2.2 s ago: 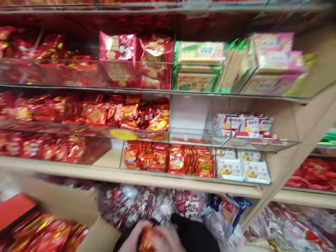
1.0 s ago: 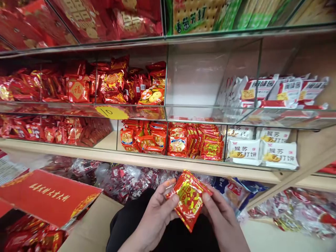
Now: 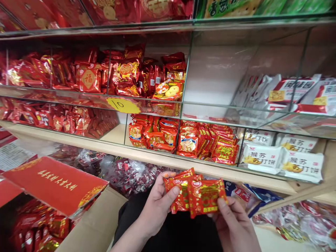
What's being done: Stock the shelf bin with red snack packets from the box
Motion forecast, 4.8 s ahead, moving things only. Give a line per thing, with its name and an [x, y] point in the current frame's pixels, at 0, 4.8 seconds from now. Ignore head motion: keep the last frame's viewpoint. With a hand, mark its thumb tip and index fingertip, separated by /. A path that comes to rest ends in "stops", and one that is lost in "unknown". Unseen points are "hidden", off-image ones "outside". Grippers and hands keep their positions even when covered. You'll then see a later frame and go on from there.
red and gold snack packet: [207, 197] [197, 97]

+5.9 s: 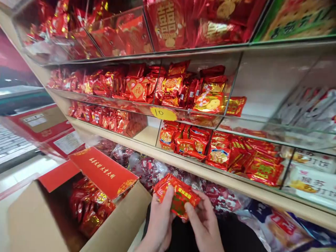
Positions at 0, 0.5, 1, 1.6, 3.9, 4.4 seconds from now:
red and gold snack packet: [180, 197] [213, 201] [202, 199] [228, 208] [238, 104] [238, 104]
small stack of red snack packets: hidden [177, 200] [199, 226] [219, 232] hidden [211, 196]
left hand: [169, 185]/[171, 184] [174, 191]/[182, 187] [192, 210]/[197, 209] [228, 249]/[238, 242] unknown
right hand: [188, 205]/[191, 190] [222, 205]/[223, 202] [221, 209]/[215, 209] [237, 200]/[232, 197] [246, 127]/[245, 120] [225, 210]/[220, 200]

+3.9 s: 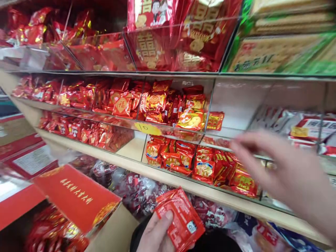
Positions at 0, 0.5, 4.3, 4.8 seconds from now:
small stack of red snack packets: hidden [193, 220] hidden [236, 124]
right hand: [222, 150]/[220, 141] [210, 237]/[205, 226] unknown

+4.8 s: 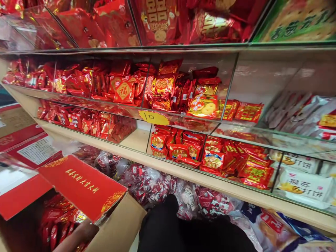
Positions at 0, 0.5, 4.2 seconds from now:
few red and gold snack packets: hidden [139, 223] [205, 209]

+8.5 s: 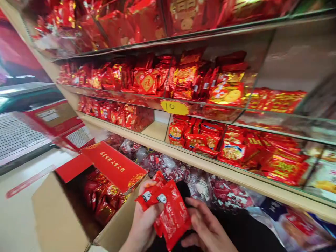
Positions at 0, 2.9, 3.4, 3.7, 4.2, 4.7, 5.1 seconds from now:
bunch of red snack packets: [167, 209] hidden hidden [212, 187] [223, 198] [226, 200] [224, 201]
red and gold snack packet: hidden [276, 95] [285, 98] stops
right hand: [195, 214]/[187, 203] [276, 90]/[279, 83] [287, 86]/[289, 73] [234, 180]/[226, 172] [229, 204]/[226, 202] [252, 211]/[243, 199] [254, 197]/[240, 186]

